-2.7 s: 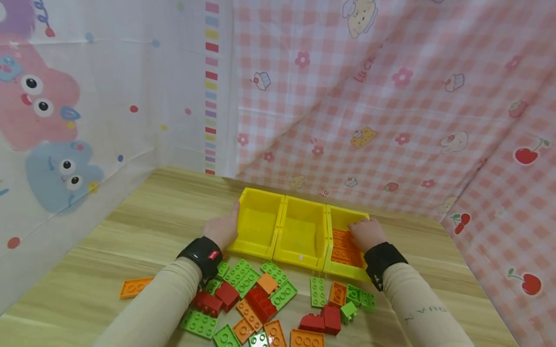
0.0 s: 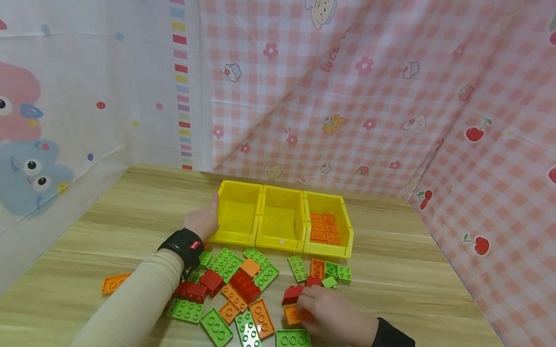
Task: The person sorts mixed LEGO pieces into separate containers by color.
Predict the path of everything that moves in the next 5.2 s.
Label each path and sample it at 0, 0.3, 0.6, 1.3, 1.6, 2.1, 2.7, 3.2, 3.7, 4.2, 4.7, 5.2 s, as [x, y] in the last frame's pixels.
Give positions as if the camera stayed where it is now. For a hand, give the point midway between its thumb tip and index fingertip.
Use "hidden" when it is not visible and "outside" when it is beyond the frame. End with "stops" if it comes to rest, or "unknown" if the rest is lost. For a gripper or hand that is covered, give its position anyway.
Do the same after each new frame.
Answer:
orange flat LEGO plate: [296, 314] [308, 278] [321, 251] [320, 236] stops
small orange LEGO brick: [317, 269] [317, 269] [317, 269] [317, 269] [317, 269] [317, 269] [316, 267] [316, 270] [329, 245] [339, 236] stops
right hand: [298, 312] [307, 280] [317, 253] [315, 236] [313, 237] [311, 238] [310, 261] [310, 270] [321, 247] [331, 237] [330, 239] [330, 226]

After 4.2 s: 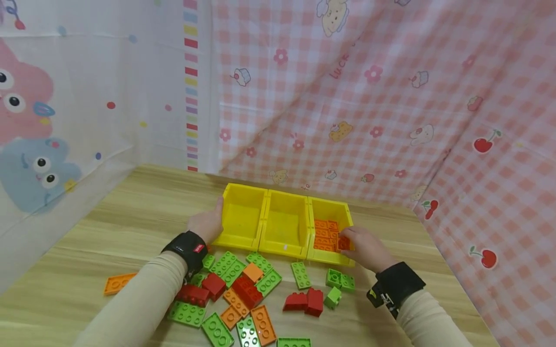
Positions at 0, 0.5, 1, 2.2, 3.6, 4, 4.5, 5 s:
orange flat LEGO plate: [263, 326] [263, 326] [263, 326] [267, 336] [303, 289] [328, 253] [333, 233] [331, 229]
left hand: [222, 208] [222, 208] [223, 208] [277, 323] [300, 282] [323, 248] [325, 229] [320, 233]

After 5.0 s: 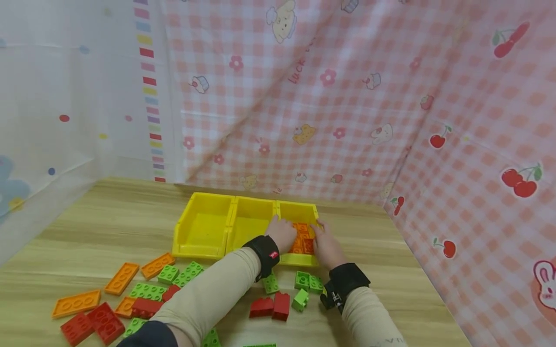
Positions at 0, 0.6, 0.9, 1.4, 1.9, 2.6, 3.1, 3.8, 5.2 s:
orange flat LEGO plate: [200, 316] [200, 316] [200, 316] [202, 317] [205, 312] [207, 306] [265, 270] [298, 230] [293, 230]
left hand: [289, 236] [275, 246] [234, 276] [200, 303] [201, 299] [204, 298] [259, 266] [290, 225] [277, 232]

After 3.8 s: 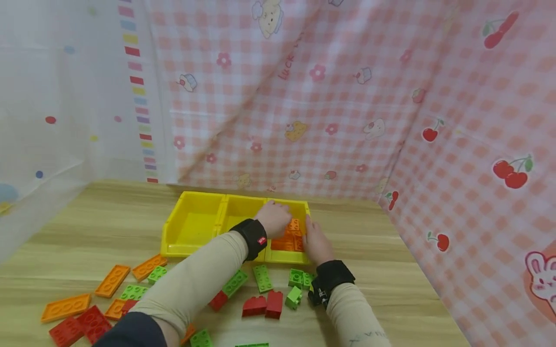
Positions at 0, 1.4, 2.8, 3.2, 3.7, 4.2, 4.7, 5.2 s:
orange flat LEGO plate: [149, 266] hidden [153, 261] [146, 247] [238, 230] [282, 222] [289, 218] [290, 225]
left hand: [284, 223] [269, 230] [154, 262] [151, 249] [236, 229] [280, 221] [283, 214] [280, 216]

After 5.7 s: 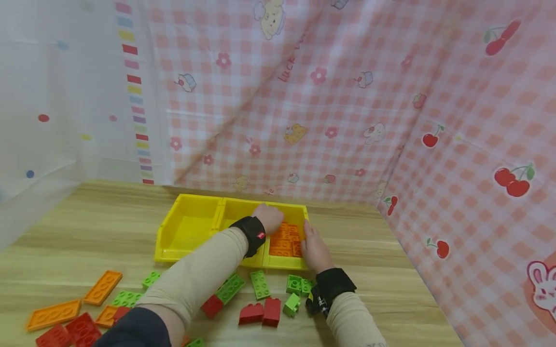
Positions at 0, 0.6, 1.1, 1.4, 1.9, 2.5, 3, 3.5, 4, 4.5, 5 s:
small light orange LEGO brick: [212, 282] [212, 282] [212, 282] [213, 283] [223, 268] [283, 246] [280, 248] stops
left hand: [275, 222] [246, 250] [207, 271] [205, 276] [218, 266] [274, 244] [270, 244] [267, 247] [180, 254] [107, 273] [116, 279]

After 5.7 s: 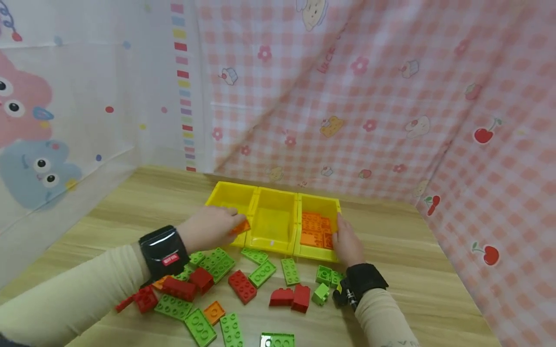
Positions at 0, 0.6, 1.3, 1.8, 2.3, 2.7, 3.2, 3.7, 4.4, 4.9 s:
orange flat LEGO plate: [240, 227] [324, 229] [323, 225] [320, 223] stops
orange flat LEGO plate: [118, 277] [118, 277] [118, 277] [118, 277] [118, 277] [118, 277] [118, 277] [118, 275] [137, 256] [244, 244]
left hand: [241, 227] [320, 226] [315, 225] [312, 229] [284, 239] [212, 239] [144, 259] [130, 274] [151, 255] [247, 243]

